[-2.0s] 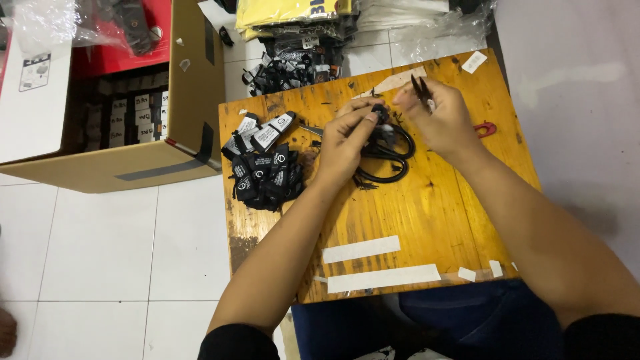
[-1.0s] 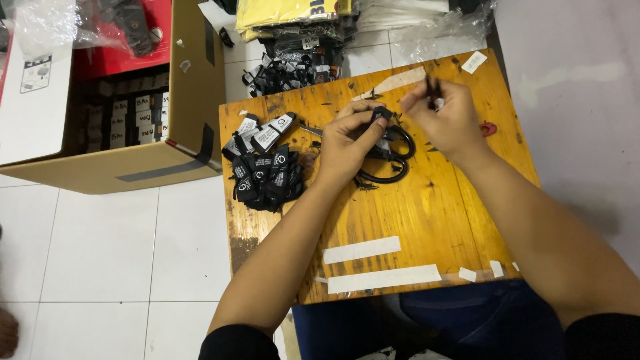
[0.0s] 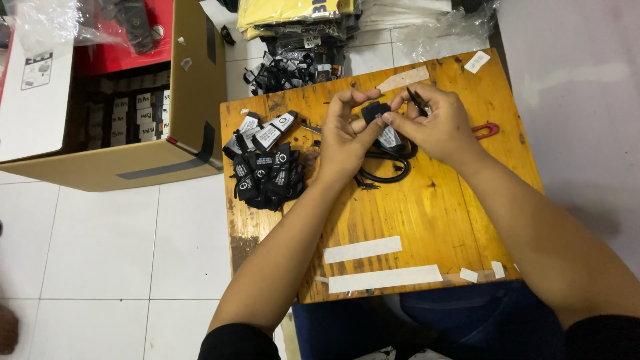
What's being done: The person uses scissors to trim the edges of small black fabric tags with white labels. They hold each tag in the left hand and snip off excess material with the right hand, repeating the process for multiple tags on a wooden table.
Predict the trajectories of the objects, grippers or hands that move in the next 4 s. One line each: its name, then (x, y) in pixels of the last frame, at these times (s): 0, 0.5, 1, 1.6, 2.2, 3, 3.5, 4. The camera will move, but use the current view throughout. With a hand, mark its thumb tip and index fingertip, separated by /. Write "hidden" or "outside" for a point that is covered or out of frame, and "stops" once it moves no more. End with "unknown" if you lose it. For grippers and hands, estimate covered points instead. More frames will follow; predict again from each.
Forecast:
black thread snips: (421, 105) (427, 101) (427, 102) (413, 109) (392, 113) stops
small bundle of black fabric tags with white labels: (381, 122) (387, 123) (391, 128) (366, 117) (360, 118) (364, 123) stops
left hand: (382, 120)/(367, 95) (386, 121)/(377, 107) (399, 131)/(397, 118) (377, 114)/(380, 120) (372, 113)/(378, 112) (373, 116)/(380, 114) stops
right hand: (386, 117)/(394, 110) (385, 110)/(395, 100) (387, 108)/(395, 101) (414, 83)/(400, 125) (393, 97)/(403, 133) (391, 101)/(409, 137) stops

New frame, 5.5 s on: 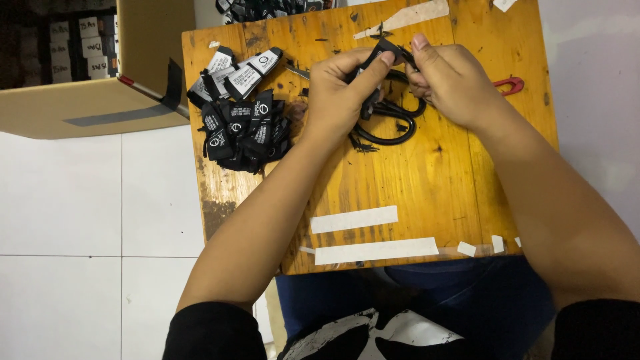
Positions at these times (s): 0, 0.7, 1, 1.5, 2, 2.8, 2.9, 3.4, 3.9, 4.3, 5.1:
black thread snips: (411, 60) (411, 61) (410, 61) (407, 73) stops
left hand: (389, 58)/(396, 64) (391, 58)/(397, 65) (389, 58)/(396, 66) (395, 64)/(402, 62) (395, 65)/(402, 63) (398, 68)/(403, 62) stops

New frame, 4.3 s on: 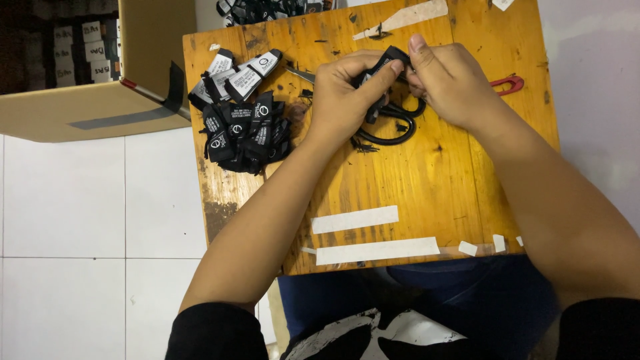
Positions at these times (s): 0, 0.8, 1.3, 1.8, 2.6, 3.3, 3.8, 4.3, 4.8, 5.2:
black thread snips: (406, 76) (407, 74) (407, 75) (407, 75) (434, 76) (443, 48) (453, 47) (479, 21) (457, 32) (470, 25)
small bundle of black fabric tags with white labels: (381, 71) (382, 72) (382, 73) (383, 73) (375, 76) (388, 79) (397, 75) (390, 79) stops
left hand: (399, 66)/(404, 68) (399, 68)/(405, 68) (399, 68)/(405, 71) (399, 67)/(405, 70) (370, 49)/(392, 44) (376, 50)/(374, 16) (399, 66)/(404, 55) (398, 70)/(405, 67) (404, 74)/(409, 73) (403, 74)/(409, 74)
right hand: (411, 38)/(429, 95) (411, 37)/(432, 93) (411, 36)/(430, 91) (409, 36)/(431, 91) (383, 89)/(382, 83) (388, 66)/(406, 57) (397, 55)/(412, 52) (442, 11)/(428, 38) (416, 39)/(414, 46) (428, 22)/(419, 41)

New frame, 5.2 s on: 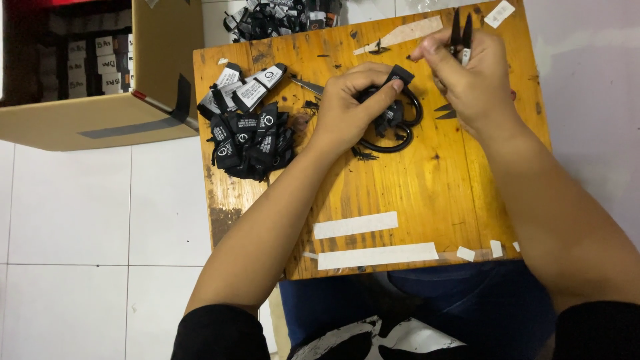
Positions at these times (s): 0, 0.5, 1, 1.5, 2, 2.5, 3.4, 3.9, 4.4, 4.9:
black thread snips: (461, 42) (457, 45) (415, 73) (414, 74) (414, 74) (418, 67) (425, 91) (441, 55) (441, 60) (451, 60)
small bundle of black fabric tags with white labels: (392, 93) (386, 87) (384, 86) (385, 87) (386, 87) (386, 88) (374, 93) (394, 91) (388, 94) (392, 79)
left hand: (399, 87)/(406, 87) (392, 77)/(399, 72) (390, 76)/(395, 71) (391, 76)/(400, 73) (391, 77)/(399, 71) (393, 78)/(399, 71) (374, 82)/(371, 25) (381, 72)/(363, 26) (374, 68)/(365, 40) (403, 84)/(400, 45)
right hand: (423, 40)/(415, 56) (416, 51)/(419, 60) (420, 40)/(417, 104) (415, 41)/(422, 106) (415, 40)/(423, 108) (426, 33)/(416, 99) (388, 113)/(386, 111) (394, 76)/(410, 71) (391, 76)/(399, 70) (402, 63)/(410, 61)

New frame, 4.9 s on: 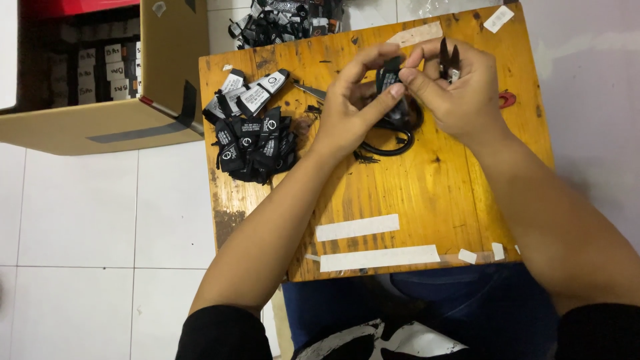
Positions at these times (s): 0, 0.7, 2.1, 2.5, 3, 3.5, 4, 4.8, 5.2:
black thread snips: (449, 65) (448, 63) (455, 45) (447, 58) (463, 40) (406, 77) stops
left hand: (402, 89)/(399, 51) (397, 89)/(404, 84) (400, 91)/(404, 88) (395, 85)/(398, 80) (399, 88)/(402, 83) (389, 79)/(390, 72) stops
right hand: (402, 68)/(409, 67) (401, 72)/(407, 71) (425, 55)/(427, 73) (407, 70)/(410, 70) (423, 43)/(422, 55) (412, 50)/(412, 110) (410, 49)/(420, 109) (409, 48)/(425, 106) (412, 48)/(427, 106)

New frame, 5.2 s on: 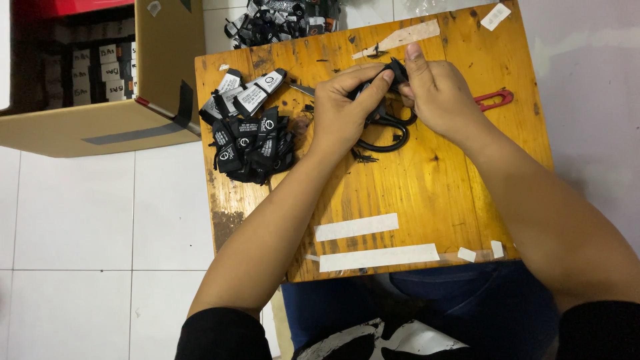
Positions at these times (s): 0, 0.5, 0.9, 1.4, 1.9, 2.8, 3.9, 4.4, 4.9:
black thread snips: (402, 74) (402, 75) (424, 60) (437, 71) (437, 61) (448, 57) (459, 39) (412, 79) (427, 67)
small bundle of black fabric tags with white labels: (380, 82) (380, 82) (375, 77) (379, 87) (388, 88) (386, 94) (392, 96) (386, 90) (384, 88)
left hand: (387, 78)/(391, 68) (388, 77)/(392, 68) (383, 73)/(386, 67) (371, 69)/(383, 49) (382, 84)/(341, 18) (394, 87)/(394, 78) (393, 86)/(396, 79) (386, 79)/(387, 70) (385, 78)/(388, 61)
right hand: (409, 46)/(425, 104) (407, 46)/(424, 103) (439, 28)/(410, 86) (394, 85)/(392, 77) (394, 73)/(404, 68) (403, 66)/(401, 70) (429, 34)/(424, 39) (414, 52)/(417, 108) (430, 40)/(427, 95)

